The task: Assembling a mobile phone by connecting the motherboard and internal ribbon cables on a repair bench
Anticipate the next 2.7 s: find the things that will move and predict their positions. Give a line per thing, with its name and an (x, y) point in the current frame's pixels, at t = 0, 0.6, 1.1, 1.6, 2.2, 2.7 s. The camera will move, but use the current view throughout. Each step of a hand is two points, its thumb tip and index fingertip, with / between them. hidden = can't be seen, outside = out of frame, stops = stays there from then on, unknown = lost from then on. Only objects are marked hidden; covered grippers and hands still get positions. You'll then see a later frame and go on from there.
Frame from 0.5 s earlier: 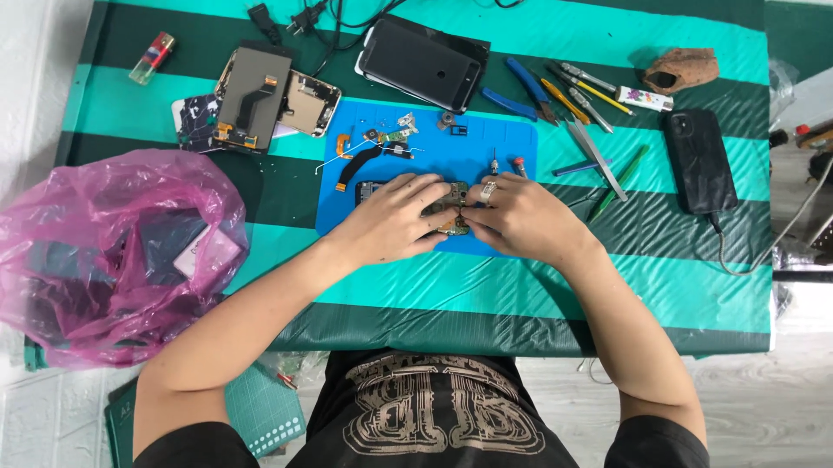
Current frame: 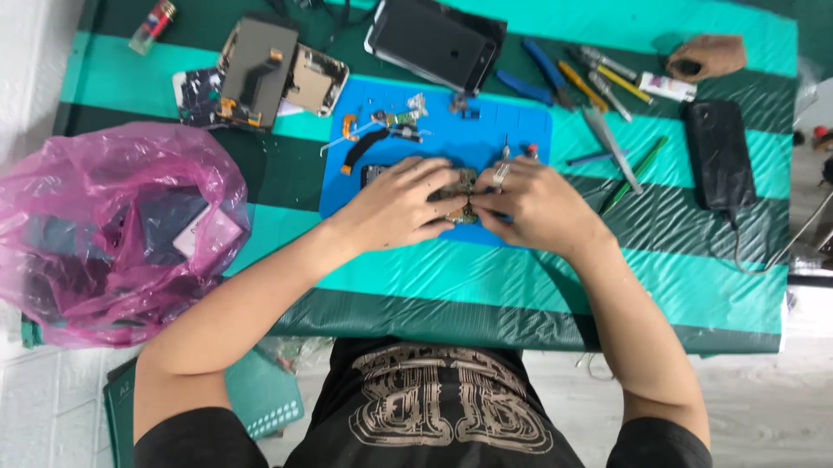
right hand: (473, 209)/(476, 205) (477, 211)/(476, 206) (479, 213)/(475, 211) (480, 211)/(478, 209) (479, 211)/(476, 209) (493, 192)/(485, 188)

